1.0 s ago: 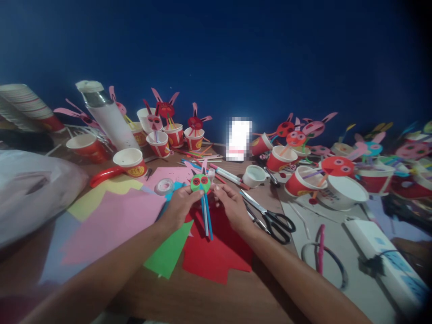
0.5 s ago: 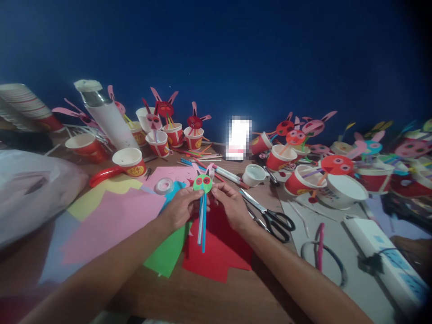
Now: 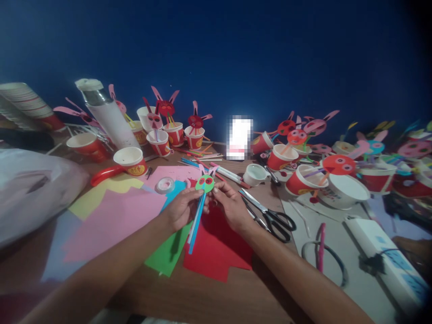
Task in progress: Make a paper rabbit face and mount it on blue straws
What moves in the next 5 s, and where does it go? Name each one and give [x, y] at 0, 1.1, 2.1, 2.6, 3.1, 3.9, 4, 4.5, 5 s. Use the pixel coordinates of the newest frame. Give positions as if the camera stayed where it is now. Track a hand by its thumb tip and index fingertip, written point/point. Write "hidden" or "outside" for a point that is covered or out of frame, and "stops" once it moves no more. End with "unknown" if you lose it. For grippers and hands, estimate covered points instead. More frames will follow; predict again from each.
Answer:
left hand: [206, 193]/[207, 196] [207, 194]/[210, 195] [206, 193]/[207, 196] [207, 191]/[206, 188] [212, 194]/[210, 192] [216, 200]/[212, 193] [216, 200]/[212, 193] [219, 203]/[215, 191] [216, 200]/[216, 190]
right hand: [213, 189]/[216, 194] [217, 186]/[215, 188] [215, 188]/[217, 193] [219, 183]/[217, 184] [213, 187]/[216, 191] [216, 186]/[220, 191] stops

